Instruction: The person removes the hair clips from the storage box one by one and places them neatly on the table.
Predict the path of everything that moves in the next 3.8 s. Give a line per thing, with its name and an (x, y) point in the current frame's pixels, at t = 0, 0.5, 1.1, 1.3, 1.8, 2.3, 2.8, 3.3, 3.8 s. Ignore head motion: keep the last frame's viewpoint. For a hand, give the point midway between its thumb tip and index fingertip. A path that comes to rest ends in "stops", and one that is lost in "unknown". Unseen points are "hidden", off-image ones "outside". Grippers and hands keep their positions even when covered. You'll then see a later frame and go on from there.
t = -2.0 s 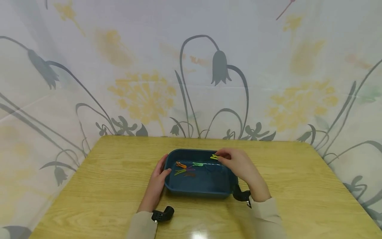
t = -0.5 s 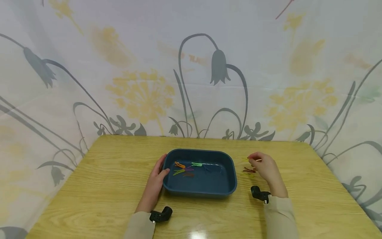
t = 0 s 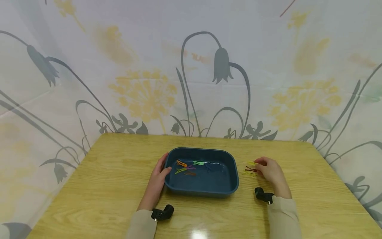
right hand: (256, 163) (256, 165) (256, 165) (257, 163) (253, 152) (242, 148) (227, 146) (210, 151) (205, 159)

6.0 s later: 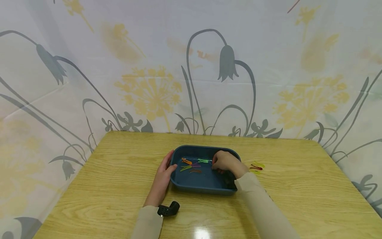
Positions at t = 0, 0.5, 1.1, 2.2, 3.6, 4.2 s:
blue hair clip: (212, 165) (211, 164) (208, 160) (214, 157) (235, 153) (243, 152)
right hand: (214, 167) (214, 166) (212, 162) (218, 158) (239, 154) (246, 151)

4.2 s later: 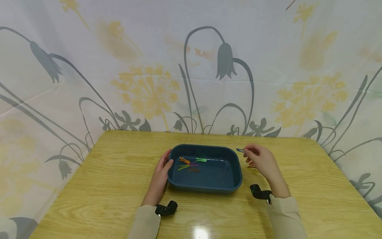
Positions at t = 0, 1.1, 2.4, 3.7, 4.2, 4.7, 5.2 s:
blue hair clip: (241, 151) (246, 157) (244, 163) stops
right hand: (244, 150) (249, 157) (248, 162) (245, 153) (242, 150) (238, 148) (233, 149)

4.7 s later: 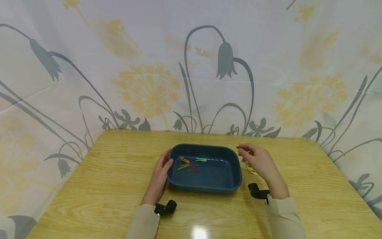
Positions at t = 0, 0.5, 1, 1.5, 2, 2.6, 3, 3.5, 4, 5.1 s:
right hand: (238, 148) (233, 149) (229, 149) (226, 150) (216, 153) (209, 153) (206, 154) (202, 158) (200, 159) (205, 165)

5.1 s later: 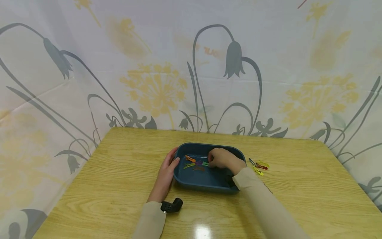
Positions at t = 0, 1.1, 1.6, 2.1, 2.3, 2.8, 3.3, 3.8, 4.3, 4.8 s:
mint green hair clip: (207, 164) (208, 156) (215, 156) (225, 155) (231, 152) (241, 151) (247, 154) (252, 158) (254, 163) (256, 166)
right hand: (211, 164) (212, 156) (219, 155) (229, 155) (235, 153) (245, 151) (251, 152) (255, 157) (257, 160) (259, 164)

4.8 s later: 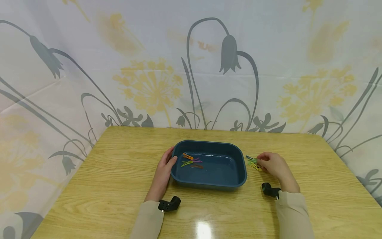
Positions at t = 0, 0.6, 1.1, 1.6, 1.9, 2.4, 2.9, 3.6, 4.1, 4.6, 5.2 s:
right hand: (257, 160) (257, 163) (257, 158) (254, 150) (252, 147) (249, 144) (240, 143) (215, 149) (205, 151) (200, 152) (199, 159)

